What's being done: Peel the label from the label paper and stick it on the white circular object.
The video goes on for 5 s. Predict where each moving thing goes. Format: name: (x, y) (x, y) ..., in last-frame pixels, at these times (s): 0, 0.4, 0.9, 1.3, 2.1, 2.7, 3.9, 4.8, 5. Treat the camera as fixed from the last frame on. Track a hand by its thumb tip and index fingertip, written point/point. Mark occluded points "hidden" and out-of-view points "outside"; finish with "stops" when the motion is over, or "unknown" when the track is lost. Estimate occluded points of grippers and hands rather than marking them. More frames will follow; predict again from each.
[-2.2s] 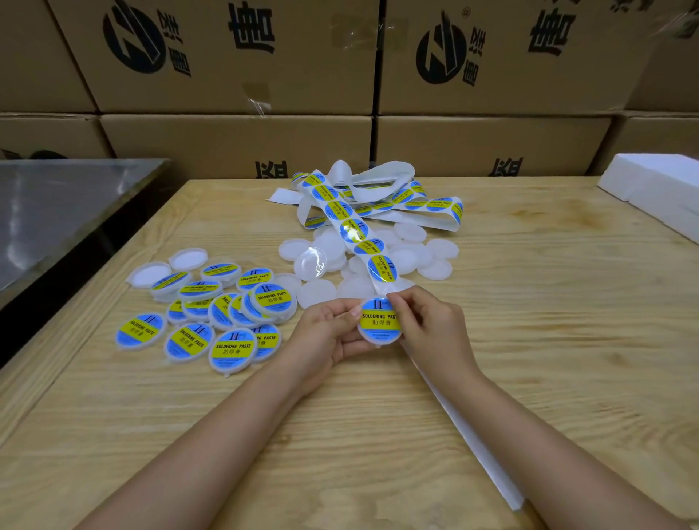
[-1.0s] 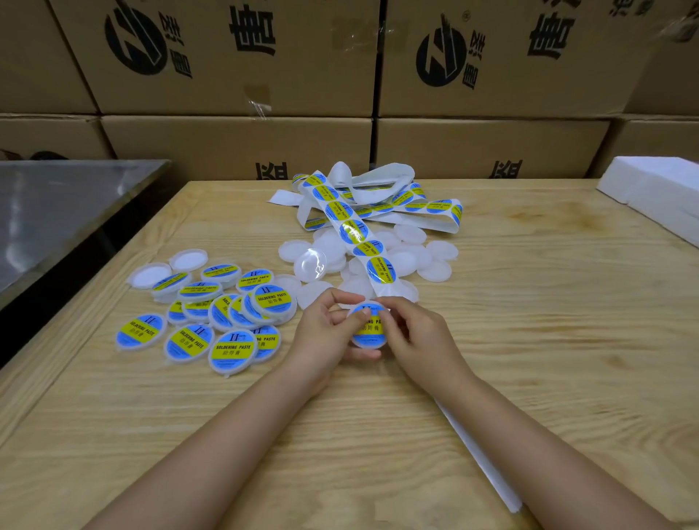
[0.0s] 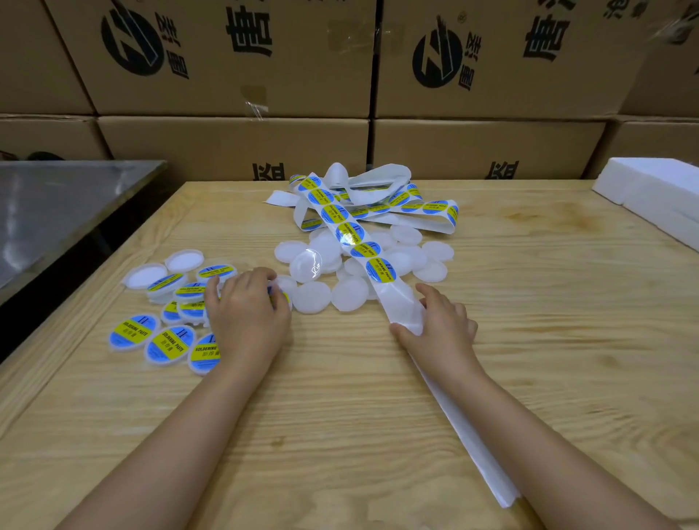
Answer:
white round lid with label: (287, 286) (272, 285) (254, 284) stops
long label backing strip: (393, 293) (398, 286) (369, 311) (362, 326) (365, 342) (395, 322) (368, 279) stops
blue and yellow round label: (380, 270) (381, 263) (357, 290) (356, 303) (361, 320) (376, 304) (381, 284) (373, 261) (377, 257)
white round plastic lid: (312, 296) (312, 296) (312, 296) (312, 296) (312, 296) hidden hidden (324, 301) (348, 315)
blue and yellow round label: (366, 250) (359, 260) (350, 273) (350, 274) (352, 287) (388, 284) (360, 270) stops
left hand: (269, 288)/(268, 279) (279, 284)/(272, 270) (354, 293)/(353, 274) (348, 319)/(349, 288) (364, 313)/(361, 304) (359, 301)/(363, 299) (340, 294)/(331, 255) (330, 321)/(327, 303) (353, 329)/(345, 317)
right hand: (394, 320)/(420, 282) (424, 310)/(414, 293) (392, 343)/(371, 292) (376, 322)/(365, 293) (381, 306)/(366, 301) (405, 300)/(400, 287) (403, 291)/(401, 291) (363, 324)/(374, 278) (364, 323)/(378, 274)

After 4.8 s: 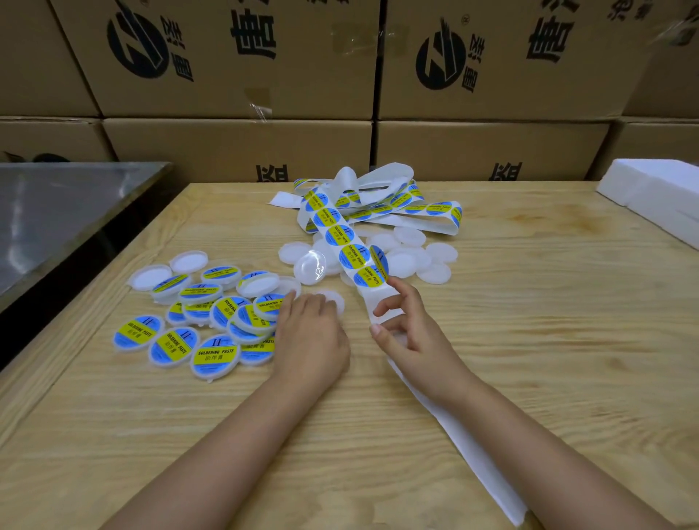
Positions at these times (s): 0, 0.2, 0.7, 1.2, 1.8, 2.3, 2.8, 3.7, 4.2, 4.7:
blue and yellow round label: (379, 262) (382, 259) (401, 250) (411, 247) (418, 246) (418, 245) (417, 243) (369, 312) stops
white round plastic lid: (329, 303) (353, 316) (363, 308) (379, 318) (371, 308) (367, 306) (368, 318) stops
left hand: (334, 322)/(331, 304) (357, 330)/(349, 318) (381, 330)/(365, 278) (368, 321)/(376, 290) (365, 322)/(348, 303) (365, 310)/(366, 291) (357, 311)/(371, 304) (353, 302)/(369, 299) (354, 303)/(368, 301) (353, 305)/(366, 303)
right hand: (368, 325)/(379, 279) (368, 325)/(383, 276) (379, 314)/(398, 269) (391, 306)/(407, 265) (389, 310)/(415, 262) (385, 313)/(414, 261) (389, 308)/(414, 261) (384, 306)/(387, 318) (382, 306)/(384, 319) (375, 311)/(381, 315)

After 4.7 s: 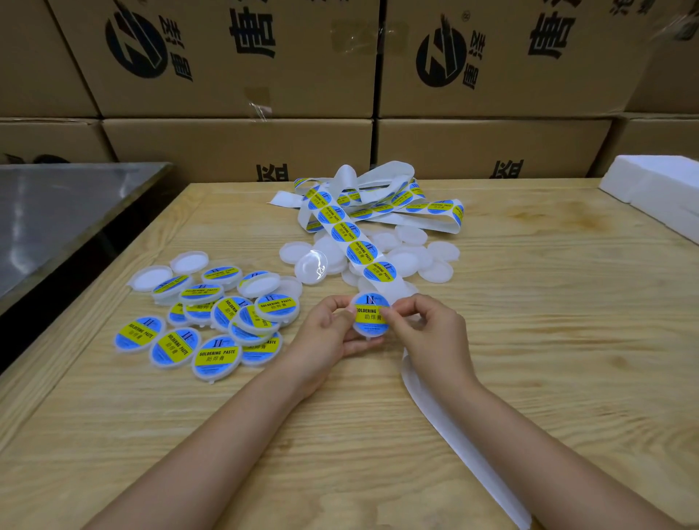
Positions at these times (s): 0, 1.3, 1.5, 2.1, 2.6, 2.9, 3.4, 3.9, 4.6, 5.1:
long label backing strip: (388, 285) (388, 285) (388, 285) (388, 285) (388, 285) (388, 285) (407, 282) (409, 277) (406, 280) (364, 302)
blue and yellow round label: (370, 315) (386, 319) (382, 306) (372, 318) (384, 318) (382, 329) (356, 295) (241, 277) (239, 291) (239, 291)
white round plastic lid: (370, 316) (386, 319) (382, 308) (372, 318) (384, 318) (382, 329) (356, 295) (241, 277) (239, 292) (239, 292)
blue and yellow round label: (379, 272) (379, 272) (379, 272) (379, 272) (379, 272) (379, 272) (394, 266) (393, 260) (392, 261) (359, 278)
left hand: (355, 305)/(367, 303) (372, 317)/(374, 312) (365, 308)/(373, 298) (369, 319)/(379, 301) (364, 308)/(392, 303) (381, 320)/(396, 315) (344, 277)/(358, 274) (227, 262)/(228, 255) (293, 267)/(301, 243) (353, 304)/(351, 285)
right hand: (377, 310)/(383, 315) (368, 302)/(394, 307) (364, 308)/(384, 295) (388, 301)/(385, 309) (360, 314)/(394, 309) (392, 294)/(405, 319) (406, 298)/(416, 278) (405, 299)/(416, 278) (403, 298)/(409, 277) (379, 320)/(367, 332)

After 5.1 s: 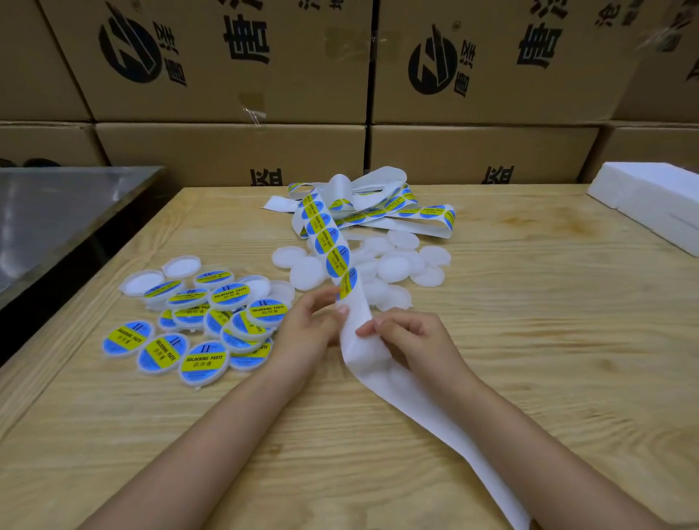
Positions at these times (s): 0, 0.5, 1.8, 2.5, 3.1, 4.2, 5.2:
long label backing strip: (355, 306) (365, 339) (366, 311) (363, 321) stops
blue and yellow round label: (347, 283) (361, 315) (369, 331) (353, 294) (364, 297) (381, 266) (398, 245)
white round plastic lid: (281, 293) (281, 293) (281, 293) (281, 293) (281, 293) (293, 294) (358, 307)
left hand: (345, 308)/(343, 289) (371, 354)/(367, 286) (358, 323)/(356, 317) (339, 298)/(339, 298) (345, 302)/(347, 298) (296, 322)/(293, 324) (340, 315)/(351, 286)
right hand: (371, 324)/(358, 337) (382, 311)/(373, 292) (383, 311)/(365, 304) (375, 316)/(370, 292) (383, 303)/(385, 302) (383, 313)/(387, 285) (354, 340)/(391, 259)

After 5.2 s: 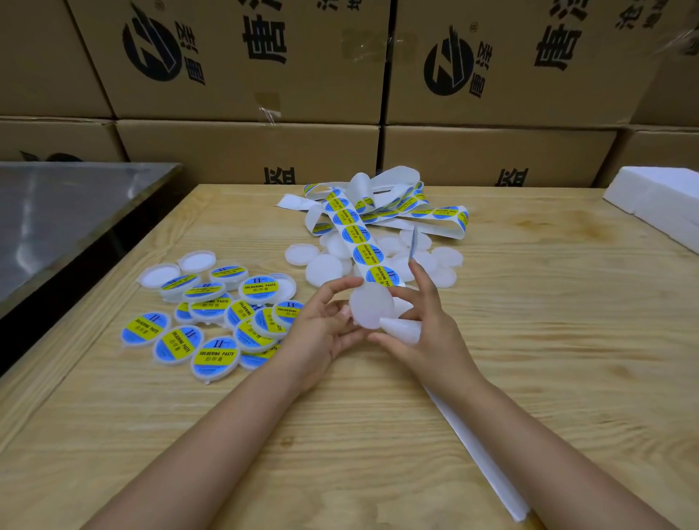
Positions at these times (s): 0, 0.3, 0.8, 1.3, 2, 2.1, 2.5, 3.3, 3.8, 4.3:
long label backing strip: (395, 306) (395, 306) (400, 322) (398, 329) (373, 332) (372, 332) (365, 343) stops
blue and yellow round label: (414, 244) (400, 245) (394, 275) (413, 249) (417, 256) (421, 228) (383, 218) (370, 309) stops
white round plastic lid: (371, 305) (366, 315) (362, 302) (361, 294) (356, 293) (358, 295) (364, 297) (369, 311) stops
left hand: (352, 313)/(364, 284) (350, 296)/(362, 287) (344, 300)/(361, 291) (340, 287)/(357, 283) (344, 297)/(352, 292) (348, 297)/(354, 294) (349, 296)/(357, 288) (353, 299)/(372, 295) (354, 300)/(369, 299) (353, 300)/(367, 298)
right hand: (366, 337)/(405, 258) (367, 339)/(395, 259) (407, 290)/(407, 287) (426, 271)/(426, 265) (433, 291)/(420, 271) (435, 241)/(427, 238) (397, 208)/(387, 223) (384, 295)/(385, 309) (380, 297)/(390, 312) (373, 300)/(393, 306)

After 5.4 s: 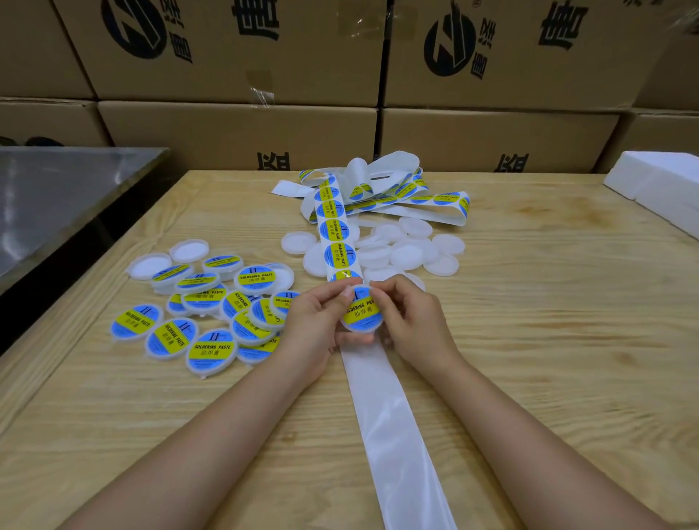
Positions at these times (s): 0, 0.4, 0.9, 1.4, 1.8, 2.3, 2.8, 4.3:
blue and yellow round label: (362, 308) (360, 306) (373, 305) (297, 272) (284, 286) hidden hidden (278, 305)
white round plastic lid: (362, 309) (360, 307) (373, 306) (297, 272) (284, 286) hidden hidden (278, 306)
white round plastic lid: (413, 283) (413, 283) (413, 283) (413, 283) (409, 290) (446, 270) (352, 279) (348, 278)
white round lid with label: (211, 351) (211, 351) (211, 351) (211, 351) (193, 360) stops
left hand: (352, 289)/(364, 280) (346, 286)/(364, 282) (364, 301)/(370, 281) (283, 261)/(295, 241) (265, 278)/(280, 261) (313, 265)/(323, 247) (343, 280)/(347, 276) (343, 279)/(339, 282)
right hand: (372, 289)/(370, 298) (348, 321)/(364, 292) (385, 277)/(391, 300) (399, 291)/(432, 258) (406, 300)/(405, 305) (445, 266)/(446, 271) (376, 280)/(369, 277) (360, 322)/(357, 304)

